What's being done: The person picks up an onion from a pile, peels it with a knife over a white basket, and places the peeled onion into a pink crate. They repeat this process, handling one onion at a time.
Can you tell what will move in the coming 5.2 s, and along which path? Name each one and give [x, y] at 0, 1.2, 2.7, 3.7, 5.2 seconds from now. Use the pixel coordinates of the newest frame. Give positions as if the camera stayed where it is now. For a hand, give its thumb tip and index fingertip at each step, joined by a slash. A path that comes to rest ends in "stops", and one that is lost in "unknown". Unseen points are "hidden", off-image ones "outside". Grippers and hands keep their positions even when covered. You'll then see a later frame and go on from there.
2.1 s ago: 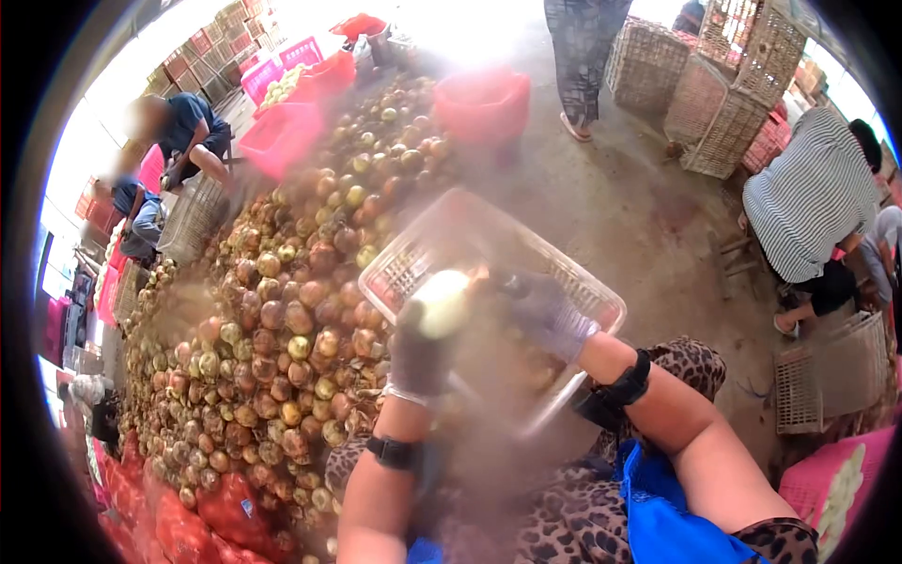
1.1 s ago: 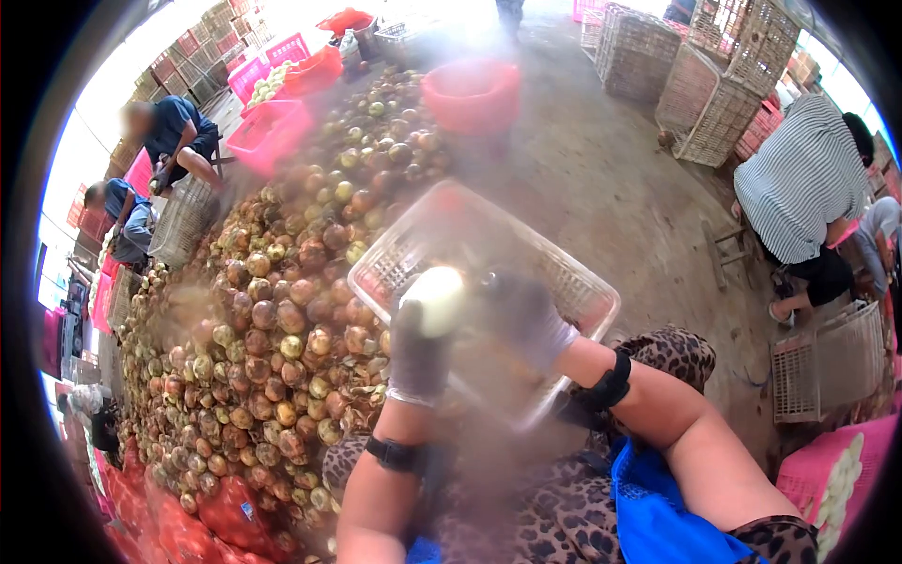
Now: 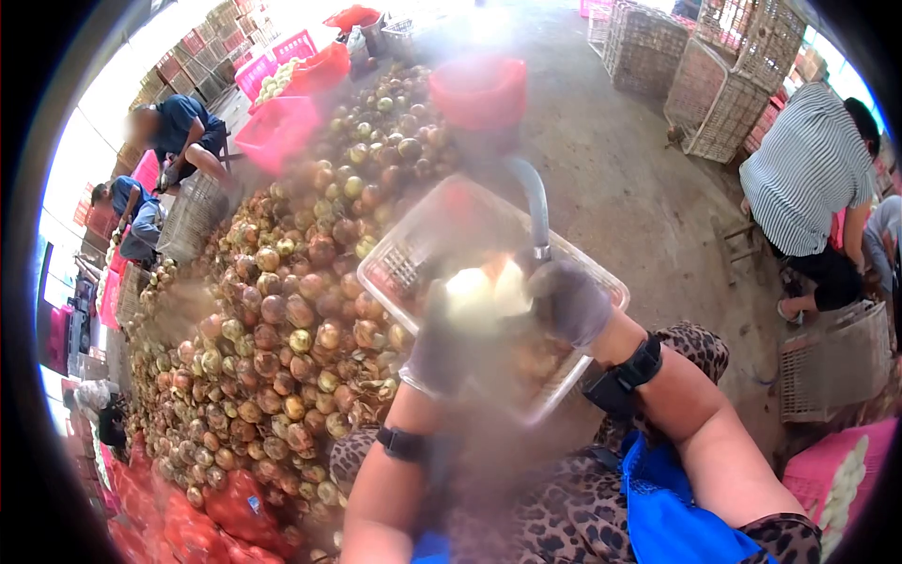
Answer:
curved peeling knife: [536, 211] hidden [471, 321] [514, 307] [473, 322]
peeled white onion: [471, 298] [292, 388] hidden hidden hidden
yellowish onion: hidden hidden hidden [424, 286] [400, 331]
left hand: [433, 279]/[492, 269] [292, 430]/[289, 372] [325, 474]/[326, 481] [380, 285]/[428, 260] [374, 336]/[409, 305]
right hand: [524, 293]/[514, 279] [504, 292]/[500, 290] [480, 357]/[487, 357] [502, 324]/[509, 313] [515, 312]/[516, 314]

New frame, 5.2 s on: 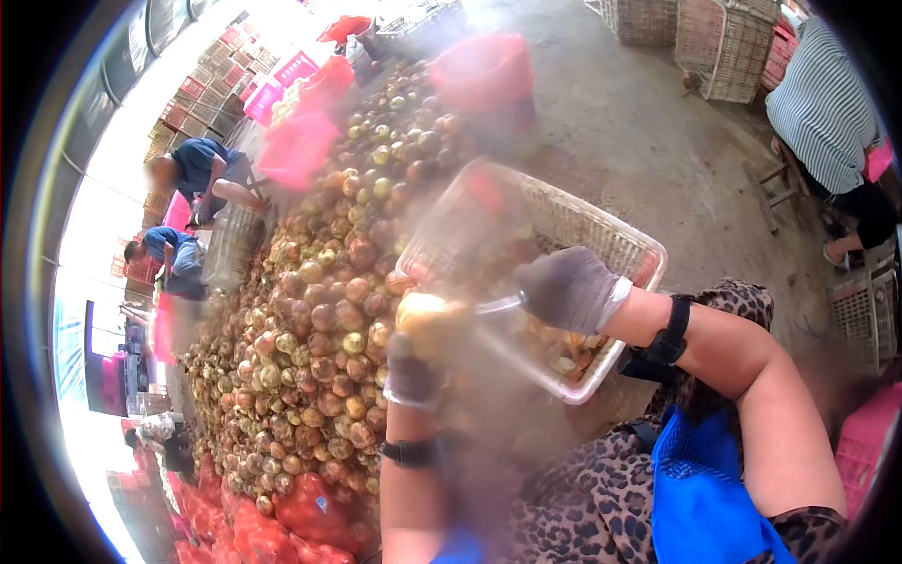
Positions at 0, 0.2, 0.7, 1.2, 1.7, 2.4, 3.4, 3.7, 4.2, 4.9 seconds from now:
curved peeling knife: [499, 303] [498, 306] [520, 291] hidden hidden [469, 286] [515, 289] [488, 290] [515, 296] [554, 220]
yellowish onion: [427, 321] [429, 329] [455, 312] [494, 305] [461, 307] [483, 277] [476, 289] [495, 282] [424, 273] [439, 272]
left hand: [400, 330]/[435, 295] [397, 333]/[447, 302] [427, 327]/[469, 293] [483, 323]/[493, 282] [415, 330]/[460, 271] [483, 300]/[493, 251] [501, 303]/[473, 263] [515, 305]/[496, 262] [428, 292]/[418, 256] [442, 285]/[420, 253]
right hand: [539, 288]/[541, 290] [540, 300]/[544, 299] [517, 312]/[514, 298] [525, 286]/[523, 279] [528, 273]/[525, 258] [523, 304]/[520, 260] [530, 302]/[529, 271] [544, 289]/[527, 266] [513, 316]/[501, 285] [523, 273]/[505, 267]

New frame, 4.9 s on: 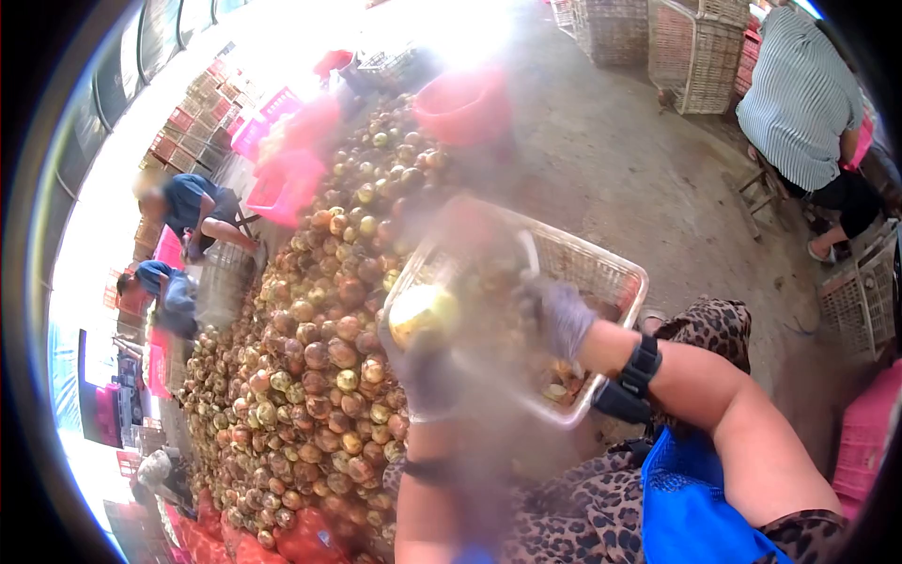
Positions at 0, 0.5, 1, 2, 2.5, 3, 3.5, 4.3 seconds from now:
curved peeling knife: [531, 257] [499, 286] hidden hidden hidden hidden hidden hidden
yellowish onion: [423, 316] [458, 325] [425, 318] [418, 330] [427, 327] [432, 327] [426, 324] [445, 325]
left hand: [427, 329]/[404, 298] [468, 343]/[439, 304] [406, 336]/[434, 300] [378, 348]/[422, 304] [400, 350]/[437, 307] [407, 351]/[443, 307] [385, 339]/[429, 301] [413, 332]/[462, 301]
right hand: [504, 310]/[488, 305] [492, 305]/[495, 296] [465, 332]/[457, 290] [478, 311]/[467, 278] [475, 326]/[455, 296] [486, 335]/[469, 318] [484, 325]/[477, 299] [482, 326]/[461, 315]

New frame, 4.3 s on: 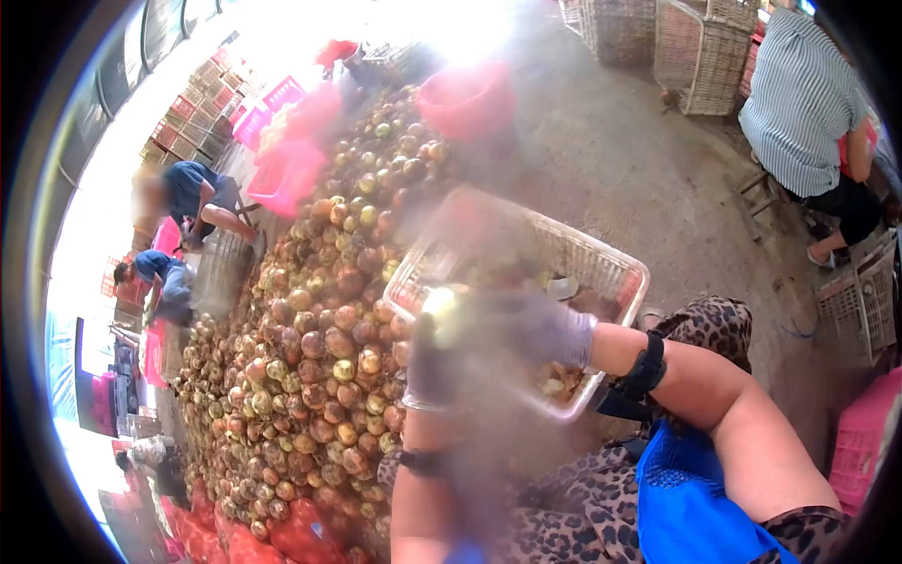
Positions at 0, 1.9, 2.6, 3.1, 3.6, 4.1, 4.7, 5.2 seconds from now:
curved peeling knife: hidden hidden hidden hidden hidden [543, 261] [531, 183] [491, 266]
yellowish onion: [447, 312] [437, 306] [445, 297] [460, 295] [476, 300] [448, 307] [443, 314] outside
left hand: [414, 318]/[464, 288] [394, 312]/[439, 283] [419, 309]/[453, 277] [424, 306]/[467, 269] [497, 343]/[425, 260] [413, 322]/[449, 277] [394, 330]/[434, 298] outside
right hand: [484, 314]/[463, 302] [524, 253]/[523, 223] [498, 295]/[479, 263] [520, 261]/[507, 239] [534, 265]/[522, 231] [525, 269]/[521, 228] [497, 261]/[505, 261] [499, 308]/[510, 312]

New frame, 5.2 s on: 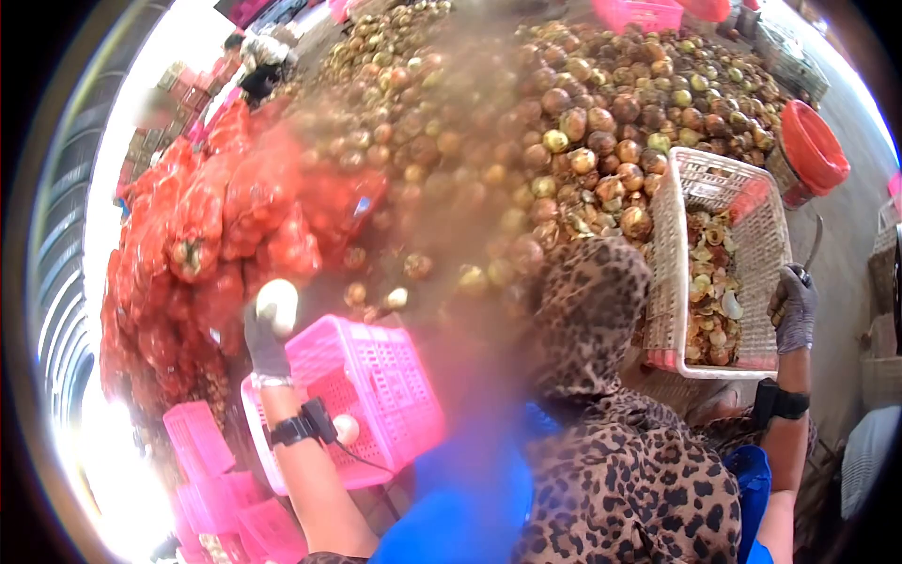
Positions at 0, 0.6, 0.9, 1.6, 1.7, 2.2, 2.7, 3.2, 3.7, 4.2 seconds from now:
curved peeling knife: [815, 247] [796, 279] [788, 291] [750, 252] [754, 258] [757, 255] [757, 247] [756, 236] [851, 258] [808, 297]
yellowish onion: [276, 306] [359, 402] hidden hidden hidden hidden hidden hidden hidden hidden
large reddish-brown onion: hidden hidden [352, 252] [352, 252] [352, 252] [356, 252] [408, 210] [530, 130] [804, 246] [781, 205]
small golden-brown onion: [355, 295] [355, 295] [355, 295] [353, 275] [354, 281] [394, 272] hidden hidden hidden hidden
left hand: [274, 308]/[269, 296] [411, 233]/[392, 240] [371, 270]/[357, 286] [354, 267]/[347, 275] [352, 273]/[354, 281] [347, 239]/[342, 244] [411, 226]/[401, 224] [607, 139]/[612, 140] [805, 236]/[799, 218] [793, 204]/[795, 194]
right hand: [788, 266]/[788, 276] [757, 296]/[760, 308] [770, 318]/[771, 323] [737, 279]/[738, 281] [743, 286]/[743, 288] [750, 287]/[749, 288] [712, 275]/[714, 275] [741, 234]/[736, 240] [822, 277]/[817, 246] [800, 289]/[801, 294]

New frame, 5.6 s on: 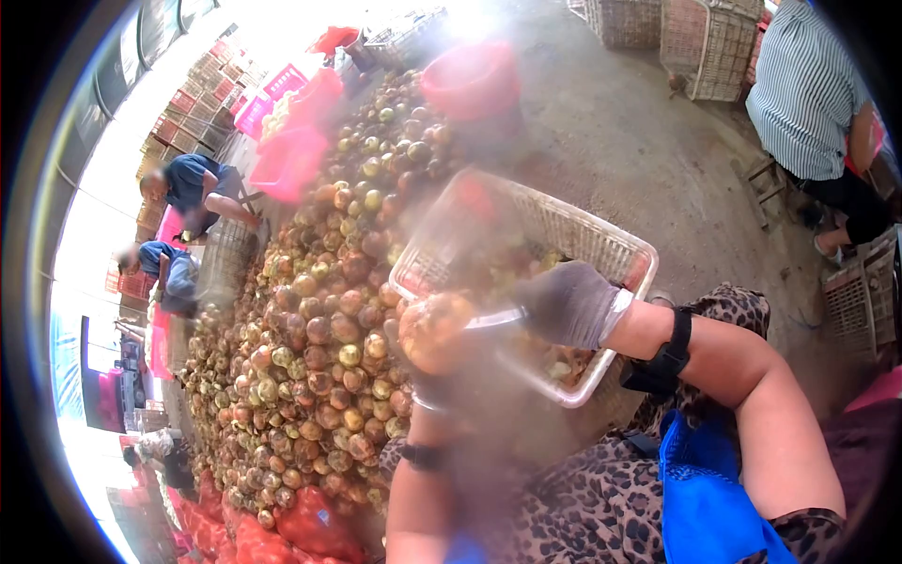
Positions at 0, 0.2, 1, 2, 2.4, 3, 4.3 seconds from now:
curved peeling knife: [495, 319] [503, 310] [532, 251] [531, 297] [485, 302] stops
large reddish-brown onion: [437, 331] [444, 324] [485, 320] [474, 301] [481, 292] [483, 303] [430, 280]
left hand: [440, 340]/[454, 296] [393, 334]/[437, 291] [431, 315]/[494, 292] [435, 302]/[485, 273] [480, 304]/[481, 269] [483, 317]/[478, 282] [394, 309]/[431, 266]
right hand: [540, 316]/[544, 310] [539, 319]/[543, 316] [506, 291]/[502, 275] [519, 313]/[506, 274] [517, 304]/[518, 281] [513, 323]/[519, 292] [498, 322]/[502, 307]

